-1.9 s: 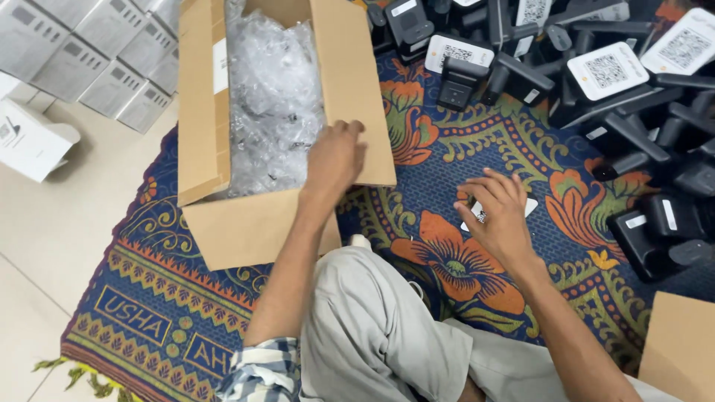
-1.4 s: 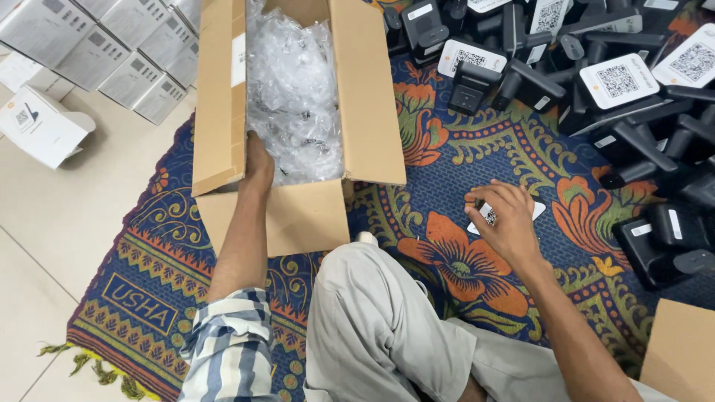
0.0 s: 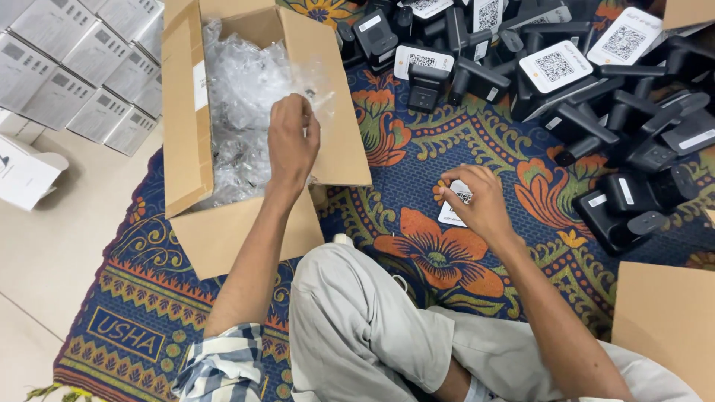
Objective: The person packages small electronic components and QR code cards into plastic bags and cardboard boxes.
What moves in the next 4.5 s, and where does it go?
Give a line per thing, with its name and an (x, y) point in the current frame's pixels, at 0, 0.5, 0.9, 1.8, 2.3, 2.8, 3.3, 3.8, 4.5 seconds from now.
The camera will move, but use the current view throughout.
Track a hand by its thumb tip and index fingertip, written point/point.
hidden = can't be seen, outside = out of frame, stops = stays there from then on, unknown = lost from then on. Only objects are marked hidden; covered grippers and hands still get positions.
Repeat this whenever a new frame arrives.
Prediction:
clear plastic bag: (304, 95) (442, 111) (469, 156) (480, 156) (472, 165) (479, 168) (473, 171) (475, 170) (482, 171)
left hand: (308, 116)/(306, 114) (451, 153)/(448, 145) (488, 186)/(484, 178) (451, 149)/(449, 142) (449, 163)/(458, 154) (475, 169)/(472, 167) (453, 152)/(462, 157) (474, 175)/(473, 157) (464, 172)/(460, 163)
right hand: (439, 192)/(445, 179) (489, 159)/(485, 150) (493, 163)/(503, 151) (509, 161)/(507, 159) (505, 162)/(505, 156) (498, 154)/(495, 164) (498, 157)/(495, 157) (495, 163)/(488, 162) (500, 169)/(505, 165)

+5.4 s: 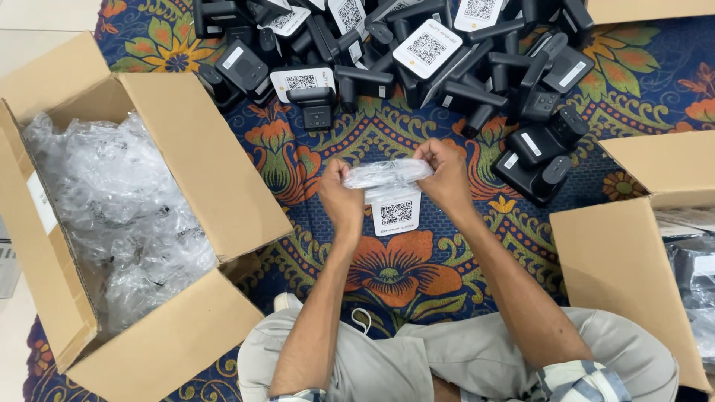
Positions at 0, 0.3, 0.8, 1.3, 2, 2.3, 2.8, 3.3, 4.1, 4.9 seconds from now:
clear plastic bag: (387, 178) (385, 175) (388, 169) (388, 171) (380, 172) (354, 164) (374, 195) (375, 206) (384, 224) (381, 217)
black stand with white QR code face: (397, 212) (397, 212) (397, 212) (397, 212) (397, 212) (392, 208) (426, 175) (406, 190) (400, 187) (395, 179)
left hand: (356, 178)/(347, 179) (351, 169)/(338, 158) (363, 170)/(360, 152) (364, 159)/(378, 163) (359, 156)/(364, 153) (324, 151)/(335, 160) (350, 184)/(369, 184) (372, 196)/(386, 198) (367, 187)/(384, 197) (359, 193)/(370, 196)
right hand: (412, 172)/(416, 162) (425, 172)/(422, 153) (410, 168)/(411, 152) (409, 155)/(407, 153) (398, 162)/(400, 159) (392, 204)/(398, 164) (431, 158)/(432, 149) (418, 161)/(410, 161) (413, 169)/(408, 165) (394, 188)/(402, 173)

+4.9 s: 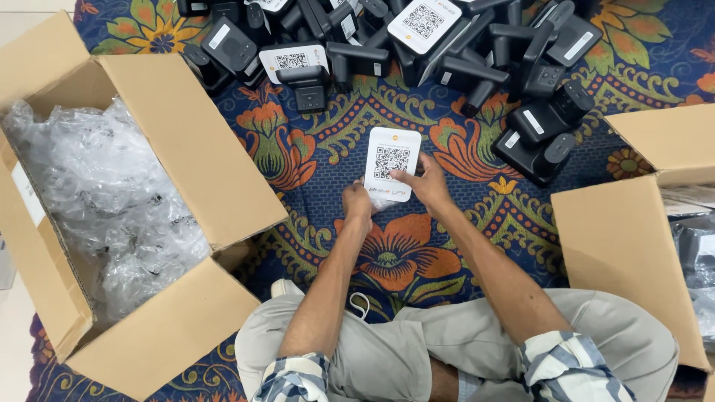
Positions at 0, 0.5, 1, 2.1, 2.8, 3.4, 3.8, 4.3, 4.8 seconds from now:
clear plastic bag: (380, 203) (386, 196) (391, 193) (392, 192) (391, 186) (384, 154) (385, 153) (385, 151) (393, 147)
left hand: (356, 179)/(368, 182) (365, 173)/(369, 180) (380, 175)/(360, 172) (382, 179)/(367, 167) (373, 189)/(357, 177) (348, 143)/(347, 144) (344, 135)/(343, 138) (356, 141)/(330, 118) (399, 158)/(358, 117)
right hand: (391, 174)/(400, 158) (395, 170)/(405, 160) (390, 184)/(408, 158) (406, 197)/(418, 181) (411, 168)/(419, 170) (416, 144)/(420, 147) (414, 138)/(428, 143) (425, 132)/(429, 121) (436, 119)/(443, 115)

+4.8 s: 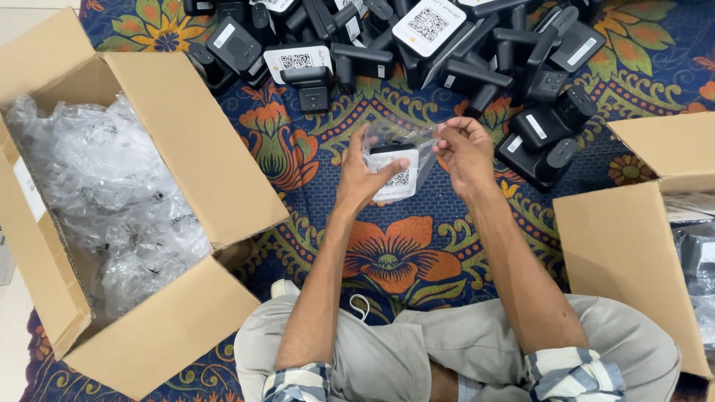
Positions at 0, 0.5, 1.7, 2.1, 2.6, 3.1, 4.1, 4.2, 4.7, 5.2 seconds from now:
clear plastic bag: (399, 154) (395, 154) (401, 159) (404, 160) (410, 160) (402, 167) (403, 180) stops
black stand with white QR code face: (393, 173) (392, 178) (402, 181) (400, 182) (404, 178) (399, 180) (402, 189) stops
left hand: (405, 166)/(365, 124) (371, 153)/(368, 150) (383, 163)/(383, 160) (379, 159)/(377, 143) (390, 168)/(394, 139) (391, 164)/(376, 138) (391, 168)/(393, 159) (393, 170)/(396, 160) (416, 174)/(406, 166) (397, 176)/(394, 168)
right hand: (443, 127)/(450, 123) (406, 166)/(415, 132) (406, 164)/(415, 150) (416, 149)/(418, 143) (423, 139)/(426, 138) (418, 146)/(416, 141) (408, 173)/(406, 156) (410, 171)/(411, 158) (404, 166)/(415, 163) (409, 178)/(398, 158)

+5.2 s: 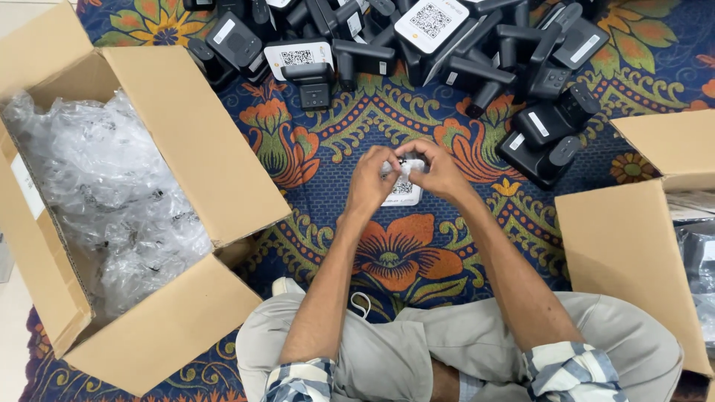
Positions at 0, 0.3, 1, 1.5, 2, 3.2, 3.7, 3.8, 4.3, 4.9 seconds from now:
clear plastic bag: (402, 179) (402, 177) (402, 176) (401, 175) (398, 172) (425, 166) (566, 197) (611, 207) outside outside
black stand with white QR code face: (401, 183) (402, 183) (402, 183) (401, 180) (398, 175) (424, 170) (564, 201) (607, 210) outside outside
left hand: (397, 173)/(395, 165) (398, 170)/(382, 143) (395, 176)/(385, 147) (405, 174)/(385, 147) (395, 167)/(384, 157) (403, 167)/(382, 145) (519, 186)/(512, 164) (558, 192)/(553, 171) outside outside
right hand: (409, 176)/(399, 155) (405, 171)/(400, 157) (399, 177)/(402, 153) (398, 175)/(405, 153) (396, 187)/(409, 157) (435, 181)/(439, 145) (589, 225)/(567, 184) (636, 236)/(613, 186) outside outside

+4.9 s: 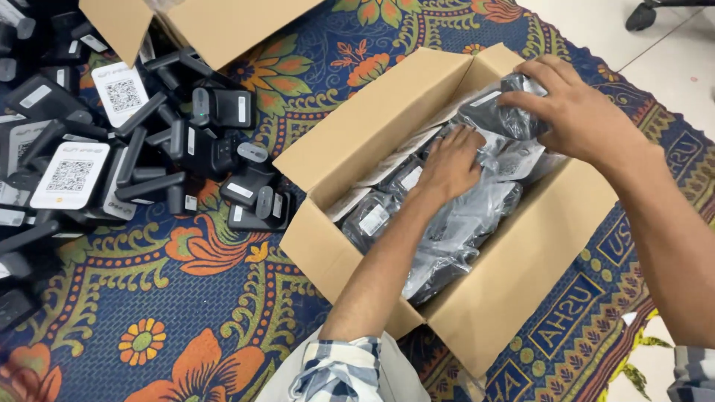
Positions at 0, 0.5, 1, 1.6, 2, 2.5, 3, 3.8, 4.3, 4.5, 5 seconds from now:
black stand with white QR code face: (13, 299) (13, 299) (13, 299) (13, 299) (13, 299) (13, 299) (13, 299) (46, 286) (139, 308) (155, 303) (146, 291)
left hand: (472, 165)/(479, 142) (477, 173)/(476, 152) (470, 176)/(472, 150) (406, 160)/(406, 137) (286, 206)/(278, 182) (156, 308)/(130, 281) (136, 335)/(92, 318) (128, 325)/(80, 314) (175, 324)/(154, 305) (188, 310)/(172, 302) (210, 295)/(211, 288)
right hand: (549, 137)/(505, 101) (514, 117)/(482, 115) (499, 125)/(490, 110) (443, 140)/(433, 126) (293, 213)/(280, 193) (202, 276)/(168, 245) (128, 305)/(96, 282) (87, 263)/(64, 254) (180, 288)/(155, 281) (196, 283)/(167, 281) (167, 274)/(151, 253)

